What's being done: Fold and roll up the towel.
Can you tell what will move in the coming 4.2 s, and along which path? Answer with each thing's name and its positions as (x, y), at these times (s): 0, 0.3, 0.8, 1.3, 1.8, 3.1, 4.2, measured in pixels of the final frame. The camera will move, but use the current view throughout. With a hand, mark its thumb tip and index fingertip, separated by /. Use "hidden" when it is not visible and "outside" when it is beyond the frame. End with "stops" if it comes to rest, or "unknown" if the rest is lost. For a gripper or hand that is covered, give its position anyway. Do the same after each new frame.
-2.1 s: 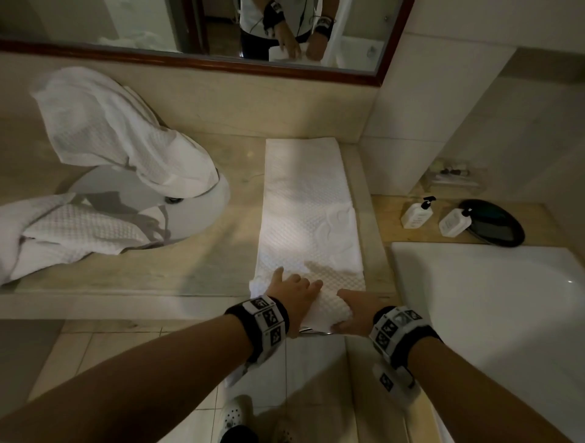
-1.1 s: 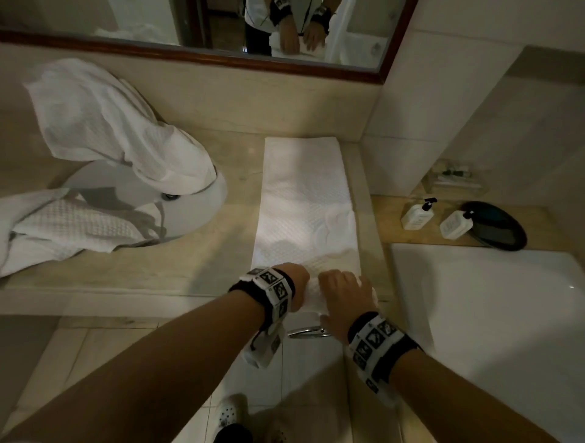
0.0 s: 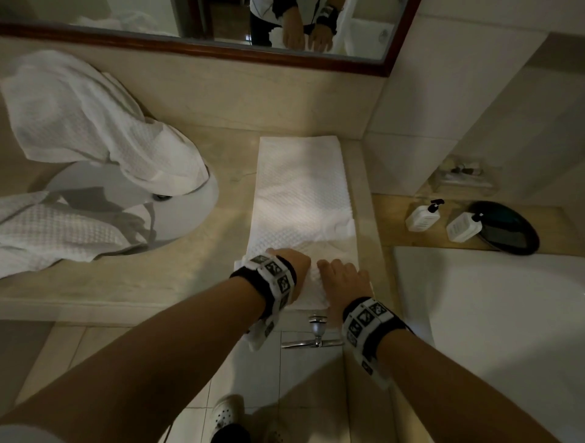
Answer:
white waffle-textured towel: (303, 224) (301, 224) (301, 217) (300, 206) (302, 198) (297, 199) (292, 201)
left hand: (295, 298)/(301, 277) (289, 300)/(301, 267) (296, 279)/(302, 248) (301, 261)/(306, 247) (309, 248)/(305, 216) (305, 232)/(300, 208) (300, 235)/(295, 214)
right hand: (324, 310)/(320, 262) (323, 306)/(312, 265) (304, 301)/(310, 249) (307, 282)/(312, 240) (306, 254)/(310, 220) (305, 213)/(308, 213) (295, 236)/(300, 213)

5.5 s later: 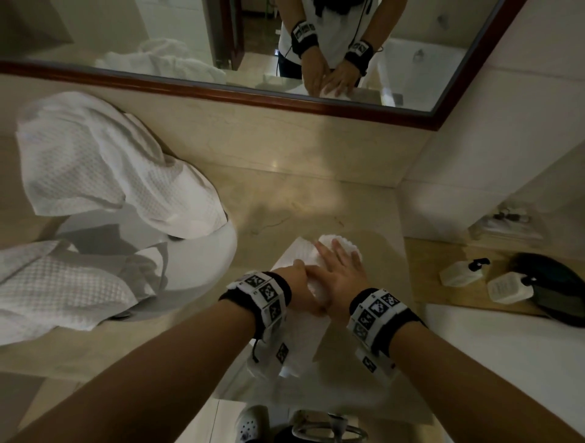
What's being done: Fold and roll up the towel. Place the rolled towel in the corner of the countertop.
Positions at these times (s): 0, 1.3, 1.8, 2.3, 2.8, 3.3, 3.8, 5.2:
white waffle-textured towel: (309, 297) (292, 295) (168, 297) outside outside outside outside outside
left hand: (327, 307)/(300, 261) (287, 299)/(284, 284) (174, 295)/(176, 264) outside outside outside outside outside
right hand: (315, 303)/(303, 257) (293, 290)/(301, 279) (146, 293)/(169, 277) outside outside outside outside outside/(1, 157)

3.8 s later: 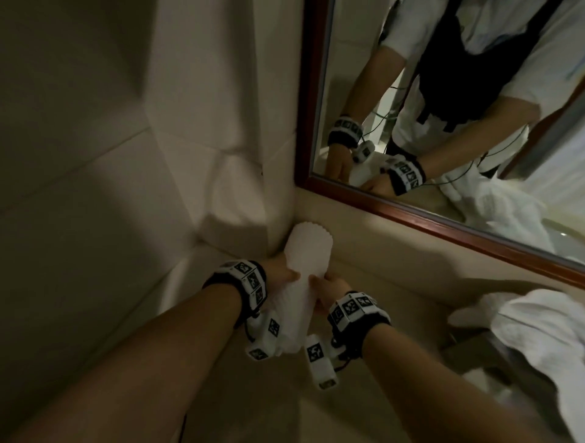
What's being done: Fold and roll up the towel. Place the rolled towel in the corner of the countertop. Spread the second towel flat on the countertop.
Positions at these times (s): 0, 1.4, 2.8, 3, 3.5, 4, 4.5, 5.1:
white waffle-textured towel: (300, 285) (288, 287) (288, 287) (288, 287) hidden hidden hidden hidden
white towel with blue tag: (539, 352) (539, 352) (539, 380) outside outside outside outside outside
left hand: (301, 271)/(292, 256) (491, 393)/(478, 357) (563, 367)/(539, 326) outside outside outside outside outside
right hand: (308, 275)/(315, 280) (481, 398)/(469, 376) (573, 377)/(582, 361) outside outside outside outside outside

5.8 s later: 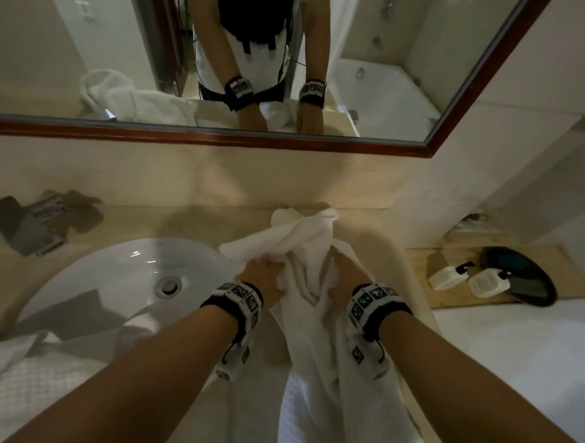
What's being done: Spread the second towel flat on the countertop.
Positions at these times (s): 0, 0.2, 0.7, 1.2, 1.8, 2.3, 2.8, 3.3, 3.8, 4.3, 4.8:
white towel with blue tag: (315, 311) (314, 314) (325, 318) (335, 325) (335, 306) (322, 293) (326, 294) (325, 308) (327, 349) (323, 344) (331, 345)
left hand: (286, 287)/(280, 258) (293, 305)/(289, 265) (277, 280)/(271, 252) (287, 302)/(284, 264) (307, 240)/(284, 221) (305, 282)/(292, 251) (314, 280)/(296, 245) (348, 320)/(342, 278) (341, 394)/(327, 347) (348, 426)/(319, 354) (349, 419)/(317, 349)
right hand: (319, 284)/(332, 249) (314, 301)/(316, 262) (372, 315)/(382, 291) (367, 305)/(374, 274) (355, 311)/(349, 288) (363, 274)/(363, 253) (370, 280)/(378, 261) (354, 302)/(351, 272) (343, 365)/(351, 372) (412, 374)/(417, 357) (406, 409)/(406, 387)

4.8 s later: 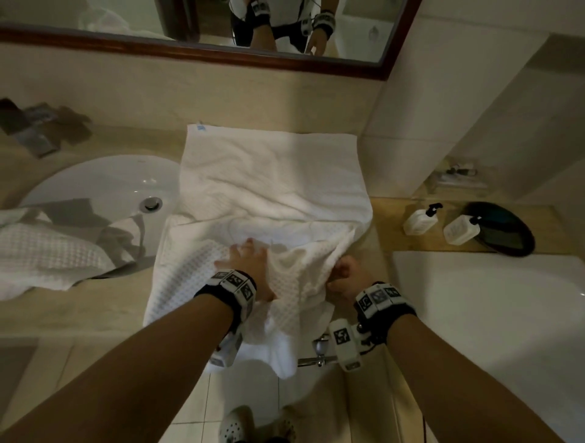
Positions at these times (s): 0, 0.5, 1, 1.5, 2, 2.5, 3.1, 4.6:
white towel with blue tag: (270, 237) (268, 241) (274, 260) (272, 251) (274, 246) (285, 227) (284, 235) (278, 249)
left hand: (279, 297)/(263, 246) (274, 293)/(276, 268) (272, 308)/(279, 271) (268, 296)/(263, 255) (268, 241)/(268, 206) (287, 216)/(275, 183) (300, 224)/(293, 190) (314, 260)/(311, 243)
right hand: (327, 290)/(329, 273) (334, 275)/(334, 270) (398, 305)/(407, 297) (316, 289)/(337, 255) (322, 237)/(330, 215) (309, 217)/(325, 190) (328, 225)/(337, 201) (373, 257)/(379, 259)

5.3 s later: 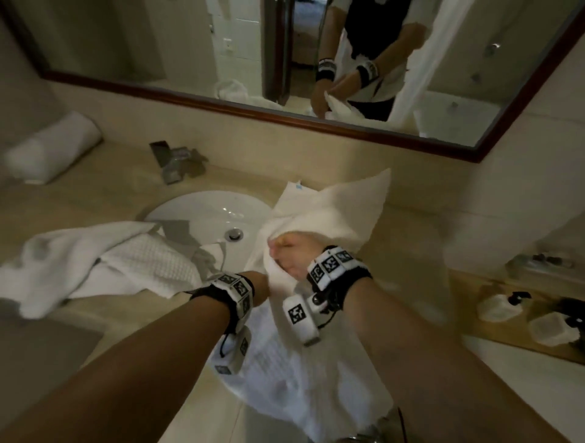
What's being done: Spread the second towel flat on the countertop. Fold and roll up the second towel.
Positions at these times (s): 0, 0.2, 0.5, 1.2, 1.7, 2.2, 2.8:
white towel with blue tag: (315, 292) (291, 294) (313, 292) (363, 302) (353, 292) (351, 280) (340, 278)
left hand: (261, 291)/(257, 287) (247, 287)/(233, 295) (297, 314)/(281, 315) (331, 271)/(327, 276) (314, 305)/(309, 293) (328, 273)/(323, 274) (305, 262)/(299, 265)
right hand: (273, 255)/(273, 264) (289, 284)/(290, 277) (326, 297)/(328, 277) (348, 311)/(352, 300) (349, 253)/(348, 256) (338, 240)/(331, 226) (330, 218)/(329, 200)

